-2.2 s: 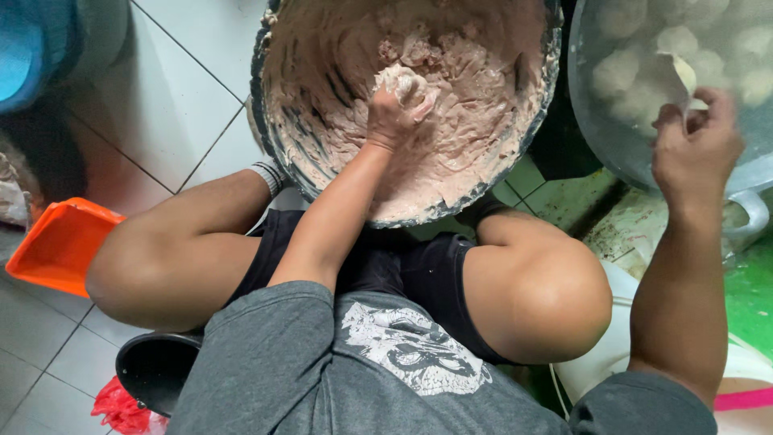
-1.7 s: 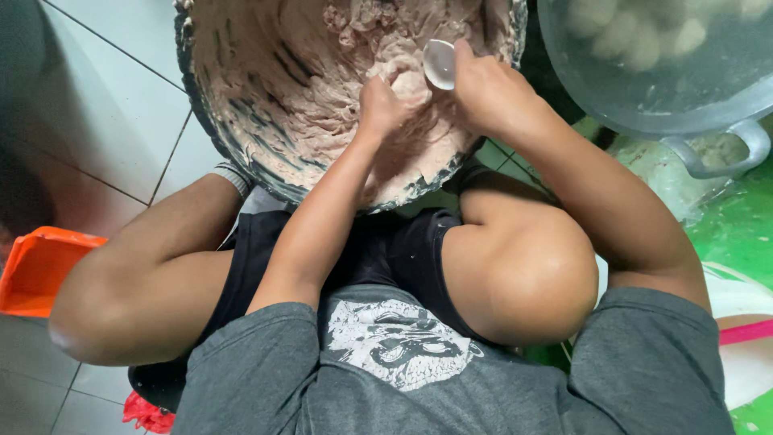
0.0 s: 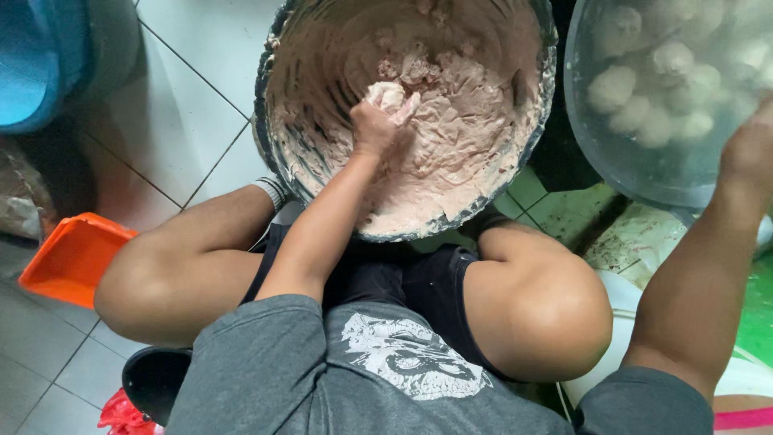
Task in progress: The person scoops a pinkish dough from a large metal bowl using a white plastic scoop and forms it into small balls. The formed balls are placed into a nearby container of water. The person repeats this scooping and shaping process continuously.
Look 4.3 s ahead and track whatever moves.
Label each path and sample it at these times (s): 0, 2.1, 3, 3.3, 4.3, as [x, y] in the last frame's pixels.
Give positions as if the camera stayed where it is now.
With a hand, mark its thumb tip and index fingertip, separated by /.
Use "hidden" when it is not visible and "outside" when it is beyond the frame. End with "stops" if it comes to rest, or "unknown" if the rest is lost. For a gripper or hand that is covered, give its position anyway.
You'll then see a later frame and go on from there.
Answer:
white plastic scoop: hidden hidden [468, 95] [477, 93] [467, 125]
left hand: [412, 103]/[397, 100] [405, 114]/[376, 99] [441, 100]/[457, 92] [470, 117]/[466, 92] [421, 101]/[405, 85]
right hand: [748, 96]/[764, 75] [736, 74]/[742, 64] [481, 113]/[483, 79] [494, 113]/[494, 81] [475, 132]/[459, 117]

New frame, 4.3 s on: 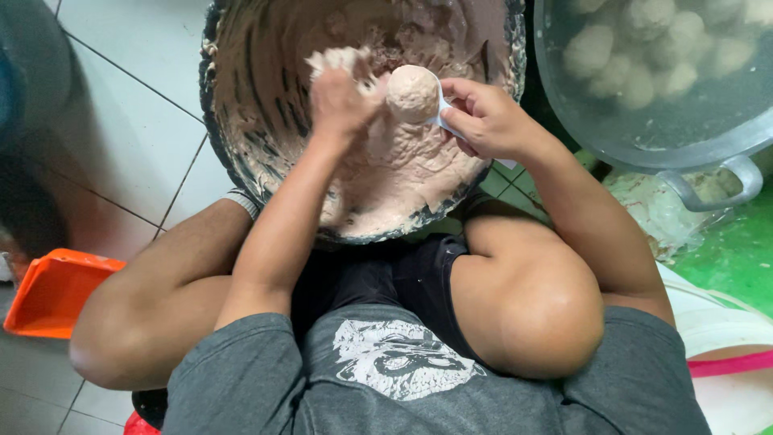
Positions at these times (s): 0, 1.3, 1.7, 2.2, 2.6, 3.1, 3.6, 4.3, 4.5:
white plastic scoop: [432, 104] hidden [458, 65] [448, 107] [653, 107] [686, 82] [448, 87] [451, 96] [436, 80]
pink dough ball: hidden [376, 90] [418, 111] [425, 103] [649, 82] hidden hidden hidden hidden
pink dough ball: hidden hidden hidden hidden hidden [384, 57] [413, 107] [419, 84] [406, 96]
left hand: [384, 81]/[364, 65] [402, 103]/[386, 86] [432, 120]/[419, 92] [419, 114]/[415, 92] [379, 104]/[366, 104] [420, 78]/[401, 69] [425, 113]/[417, 94] [397, 107]/[379, 83] [398, 122]/[385, 113]
right hand: [442, 111]/[423, 96] outside [480, 88]/[483, 60] [453, 119]/[439, 101] [638, 127]/[658, 92] [661, 130]/[699, 105] [469, 117]/[468, 83] [447, 113]/[437, 80] [468, 107]/[461, 69]

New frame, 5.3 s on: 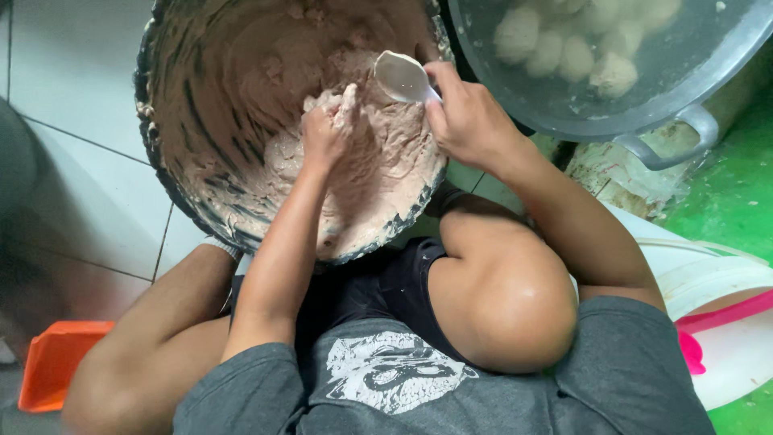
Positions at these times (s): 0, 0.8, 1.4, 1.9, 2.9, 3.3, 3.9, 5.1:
white plastic scoop: [403, 77] [379, 102] hidden hidden [385, 107] [397, 100] [409, 87] [406, 72]
left hand: [358, 101]/[347, 100] [368, 117]/[357, 98] [385, 142]/[365, 116] [367, 119]/[351, 106] [351, 124]/[345, 114] [364, 138]/[341, 143] [372, 130]/[372, 126] [352, 141]/[336, 144]
right hand: [430, 101]/[430, 70] [391, 111]/[386, 102] unknown

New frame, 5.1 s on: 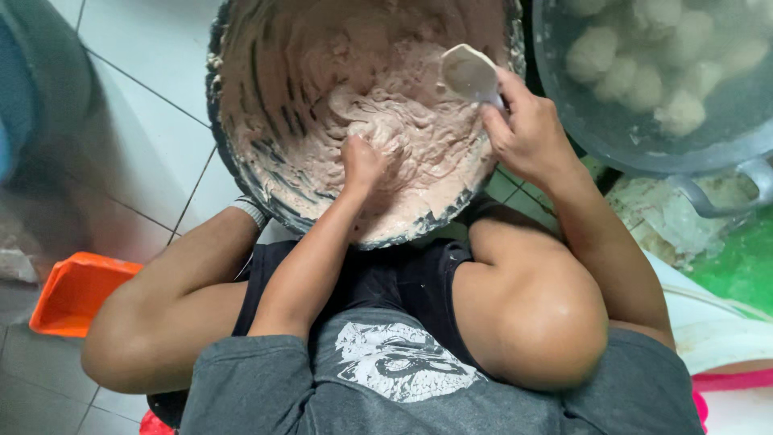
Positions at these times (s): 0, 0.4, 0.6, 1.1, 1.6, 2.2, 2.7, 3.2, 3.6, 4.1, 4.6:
white plastic scoop: [470, 74] [450, 78] [432, 91] [428, 101] [546, 94] [555, 74] [562, 55] [433, 98] [466, 96] [732, 39] [585, 12]
pink dough ball: hidden [348, 53] [395, 98] [410, 98] [547, 61] hidden hidden hidden hidden hidden hidden
pink dough ball: hidden hidden hidden hidden hidden hidden hidden [414, 94] [444, 74] hidden hidden
pink dough ball: hidden hidden hidden hidden hidden hidden hidden hidden hidden [391, 80] [423, 75]
left hand: [395, 133]/[378, 133] [385, 63]/[365, 56] [405, 96]/[400, 80] [410, 106]/[402, 86] [346, 51]/[319, 56] [421, 81]/[407, 59] [400, 90]/[396, 91] [421, 109]/[409, 83] [387, 44]/[360, 40] [416, 85]/[397, 73] [435, 91]/[425, 70]
right hand: [486, 108]/[488, 70] [471, 104]/[474, 78] [458, 109]/[463, 95] [441, 117]/[434, 101] [561, 99]/[551, 77] [751, 94]/[771, 92] [566, 78]/[568, 60] [447, 114]/[437, 87] [470, 104]/[457, 77] [722, 46]/[753, 20] [582, 59]/[624, 4]

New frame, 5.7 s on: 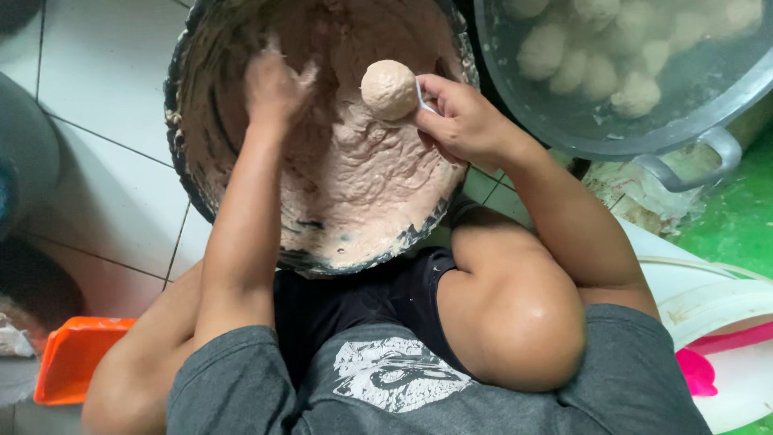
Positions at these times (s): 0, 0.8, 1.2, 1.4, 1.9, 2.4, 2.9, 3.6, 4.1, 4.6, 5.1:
white plastic scoop: [417, 95] outside [458, 31] [403, 79] [402, 118] [558, 69] [670, 41] [412, 88] [419, 119] [512, 90] [516, 85]
pink dough ball: hidden [313, 62] [340, 88] [355, 113] [372, 119] [547, 43] [574, 47] [627, 54] stops
pink dough ball: hidden hidden hidden hidden hidden hidden [332, 66] [377, 107] [389, 112] [382, 120] hidden
left hand: [318, 71]/[284, 58] [346, 63]/[328, 66] [365, 89]/[350, 83] [371, 103]/[366, 100] [379, 124]/[368, 107] [330, 122]/[314, 126] [352, 63]/[337, 60] [395, 118]/[378, 89] [381, 119]/[363, 102] [387, 158]/[372, 142] [368, 112]/[360, 110]
right hand: [408, 113]/[394, 100] outside [475, 65]/[475, 33] [426, 98]/[423, 64] [400, 131]/[387, 112] [544, 86]/[552, 51] [649, 94]/[699, 56] [437, 118]/[435, 76] [417, 136]/[400, 109] [524, 107]/[528, 93] [528, 118]/[531, 94]

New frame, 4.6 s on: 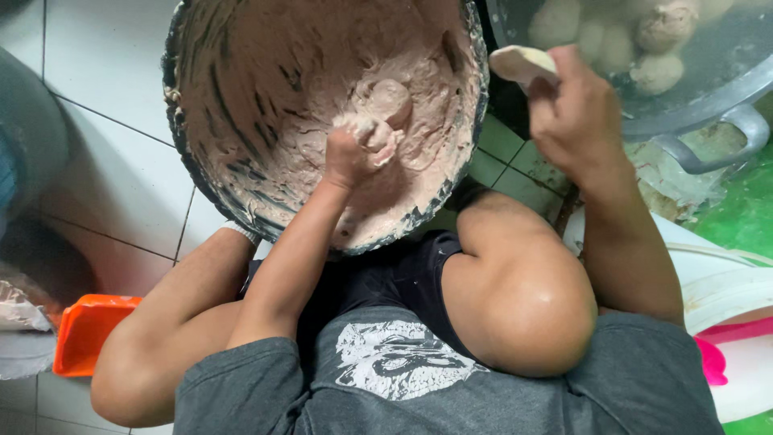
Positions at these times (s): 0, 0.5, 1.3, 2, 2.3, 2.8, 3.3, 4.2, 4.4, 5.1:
white plastic scoop: [523, 65] [528, 60] [401, 77] [580, 58] [674, 21] [448, 45] [407, 81] [589, 53] [619, 67] [574, 149]
pink dough ball: hidden hidden [378, 79] [569, 25] [604, 19] [681, 6] stops
pink dough ball: hidden hidden hidden hidden [338, 48] [371, 72] [386, 80] hidden hidden hidden
left hand: [393, 140]/[378, 123] [374, 92]/[366, 90] [392, 93]/[376, 63] [335, 38]/[319, 54] [364, 45]/[347, 48] [382, 74]/[369, 65] [404, 97]/[383, 63] [325, 115]/[289, 105] [312, 125]/[288, 119] [246, 98]/[228, 98]
right hand: [536, 83]/[541, 68] [540, 95]/[544, 69] [422, 88]/[419, 67] [570, 73]/[592, 32] [659, 76]/[694, 41] [473, 75]/[481, 48] [430, 97]/[424, 68] [593, 88]/[636, 48] [605, 102]/[640, 76] [561, 161]/[579, 149]

